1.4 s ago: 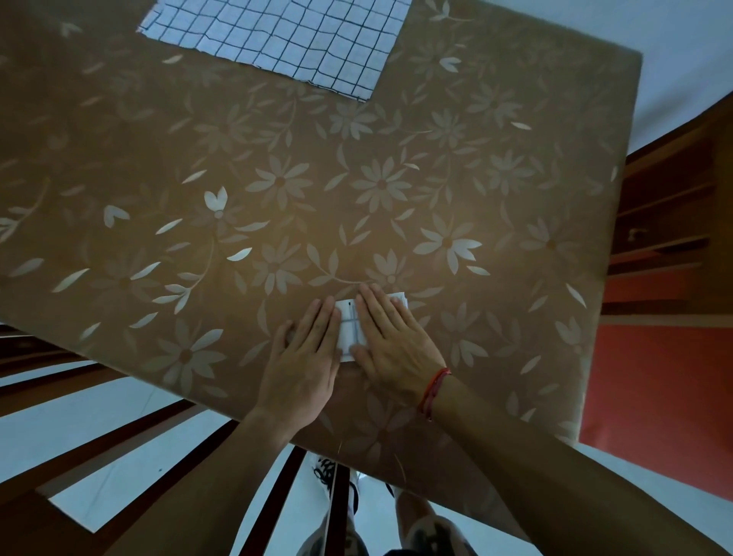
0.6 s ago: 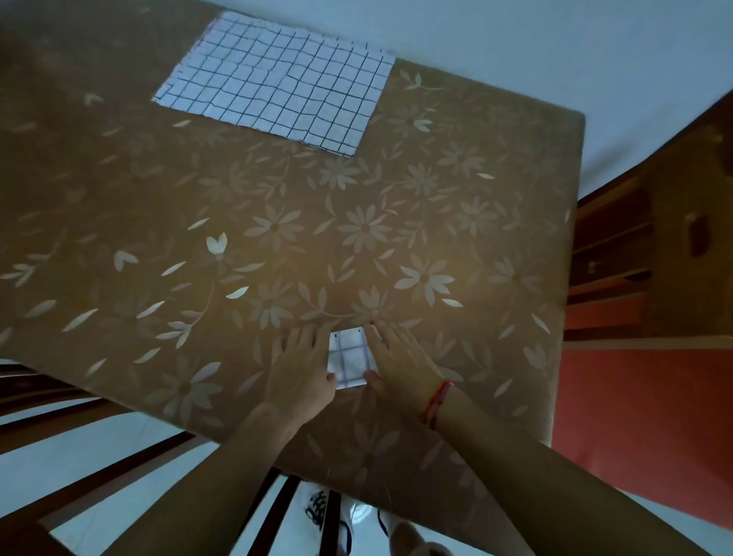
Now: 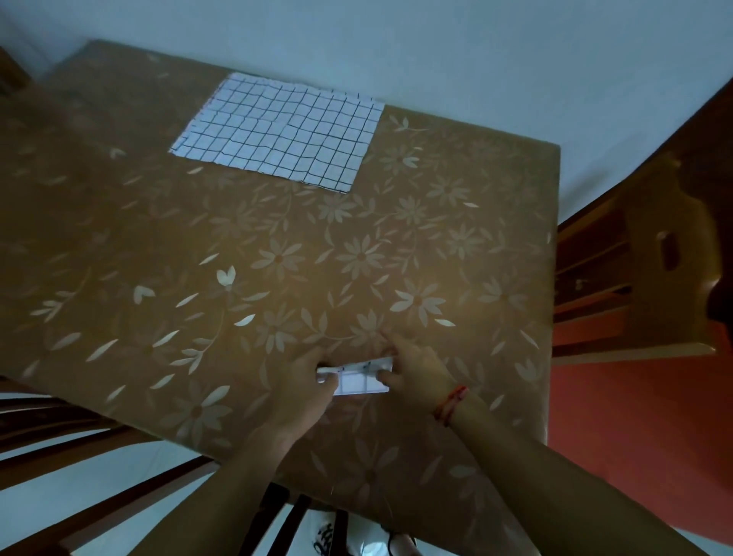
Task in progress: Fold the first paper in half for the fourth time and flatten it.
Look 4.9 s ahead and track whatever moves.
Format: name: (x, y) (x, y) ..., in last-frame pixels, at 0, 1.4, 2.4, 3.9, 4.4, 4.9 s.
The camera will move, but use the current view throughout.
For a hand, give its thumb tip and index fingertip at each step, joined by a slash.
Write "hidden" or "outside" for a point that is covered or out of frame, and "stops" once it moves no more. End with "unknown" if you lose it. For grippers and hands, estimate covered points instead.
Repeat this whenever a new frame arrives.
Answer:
small folded white grid paper: (356, 377) (474, 320) (456, 296) (454, 295) (456, 296) (460, 293)
left hand: (330, 372)/(332, 379) (440, 302)/(439, 299) (428, 281)/(425, 279) (432, 301)/(434, 280) (412, 273)/(421, 276) (416, 281)/(429, 286)
right hand: (379, 368)/(378, 331) (502, 326)/(508, 327) (480, 301)/(483, 300) (462, 306)/(478, 286) (503, 289)/(487, 293) (499, 291)/(480, 300)

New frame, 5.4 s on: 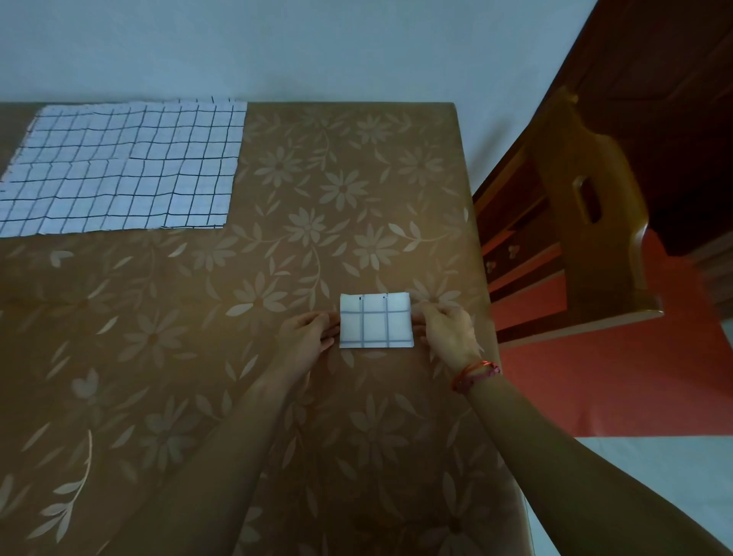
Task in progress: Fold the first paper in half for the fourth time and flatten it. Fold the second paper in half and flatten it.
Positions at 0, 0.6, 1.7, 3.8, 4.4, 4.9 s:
left hand: (324, 316)/(341, 315) (312, 322)/(323, 323) outside outside outside outside
right hand: (419, 306)/(404, 317) (416, 303)/(408, 304) (75, 463)/(85, 346) outside outside outside

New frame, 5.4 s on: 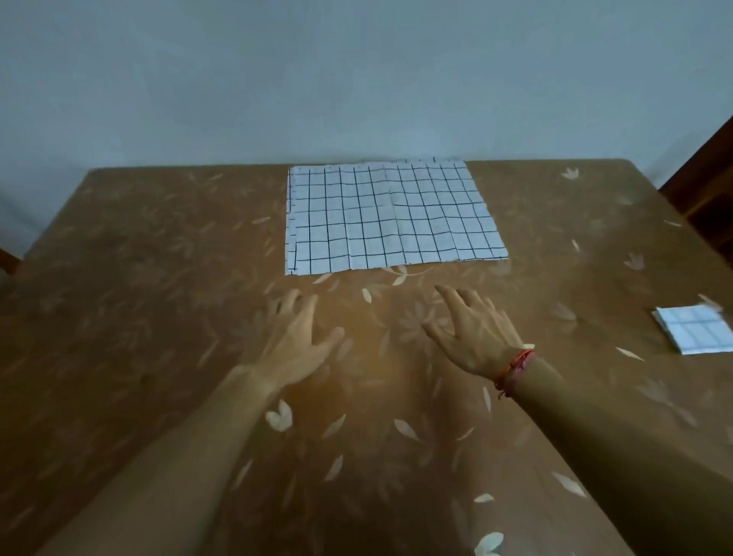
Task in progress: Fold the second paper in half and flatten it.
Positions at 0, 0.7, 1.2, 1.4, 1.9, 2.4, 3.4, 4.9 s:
white grid paper sheet: (389, 214) (388, 215) (388, 228) (385, 234) (359, 264) (324, 355) (327, 468) (357, 505)
left hand: (344, 326)/(321, 302) (352, 281)/(336, 256) (321, 282)/(319, 288) (308, 282)/(311, 293) (302, 318)/(299, 326) (235, 490)/(242, 484) outside (206, 513)/(207, 524)
right hand: (426, 316)/(440, 285) (418, 271)/(429, 247) (426, 276)/(444, 281) (413, 296)/(430, 278) (386, 333)/(400, 301) (452, 405)/(448, 392) outside outside/(507, 533)

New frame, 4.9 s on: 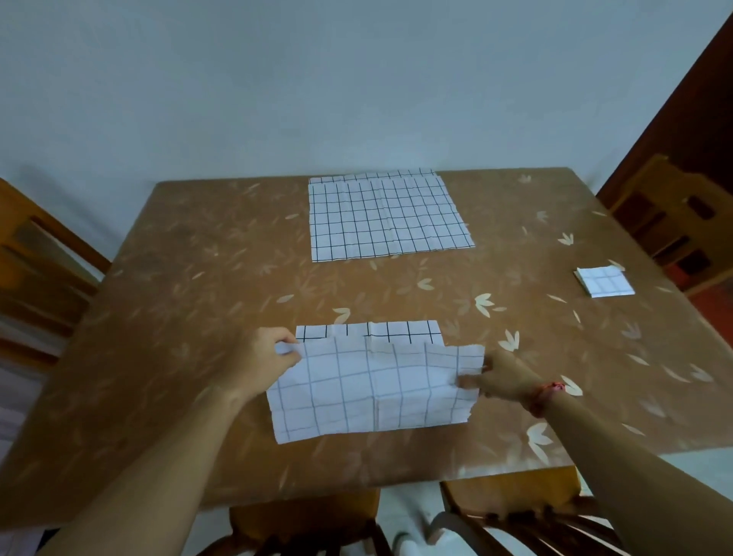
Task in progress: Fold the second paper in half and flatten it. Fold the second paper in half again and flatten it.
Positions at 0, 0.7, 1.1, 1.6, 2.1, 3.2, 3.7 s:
left hand: (297, 352)/(299, 354) (303, 369)/(283, 345) (294, 399)/(283, 391) (296, 435)/(287, 422) (366, 476)/(369, 439) (328, 477)/(306, 440) (378, 460)/(369, 419)
right hand: (461, 385)/(462, 378) (442, 361)/(446, 362) (443, 370)/(446, 371) (458, 414)/(466, 401) (404, 466)/(397, 422) (449, 449)/(456, 419) (459, 422)/(462, 409)

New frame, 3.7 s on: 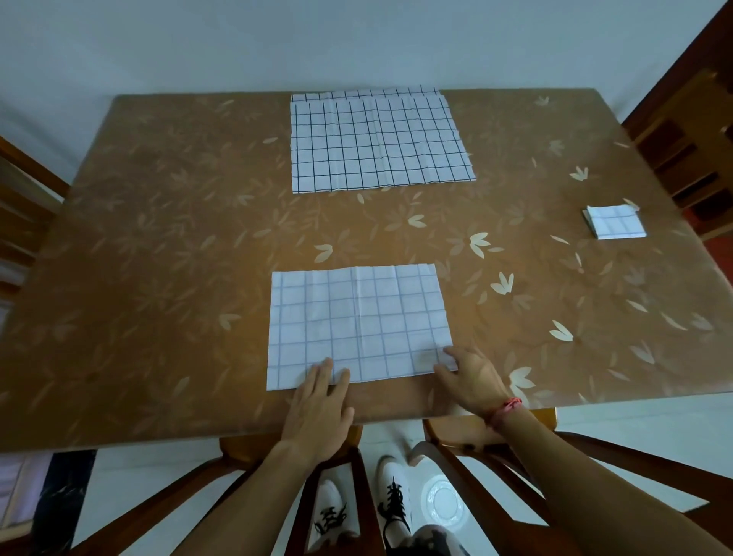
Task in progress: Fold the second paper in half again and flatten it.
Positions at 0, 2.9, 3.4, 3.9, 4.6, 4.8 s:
white grid paper sheet: (359, 324) (363, 362) (356, 353) (349, 337) stops
left hand: (353, 399)/(347, 360) (333, 419)/(338, 397) (301, 390)/(311, 401) (299, 347)/(308, 352) (300, 371)/(290, 338) (300, 372)/(291, 343)

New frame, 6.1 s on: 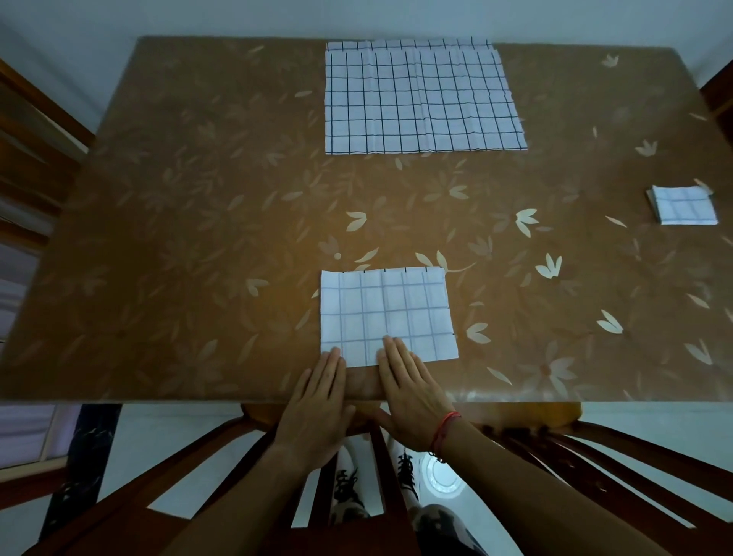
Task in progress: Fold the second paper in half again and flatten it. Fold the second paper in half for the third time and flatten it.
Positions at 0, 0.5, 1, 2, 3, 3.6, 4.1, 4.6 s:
white grid paper sheet: (386, 316) (385, 317) (384, 317) (386, 316) (405, 305) (408, 317) (402, 321) (397, 324)
left hand: (350, 402)/(338, 362) (345, 403)/(330, 367) (386, 369)/(379, 346) (382, 367)/(385, 334) (398, 365)/(390, 320) (371, 366)/(386, 337) unknown
right hand: (364, 403)/(386, 356) (420, 404)/(449, 365) (428, 379)/(437, 342) (451, 288)/(447, 300) (451, 308)/(453, 307) (432, 375)/(440, 362) unknown

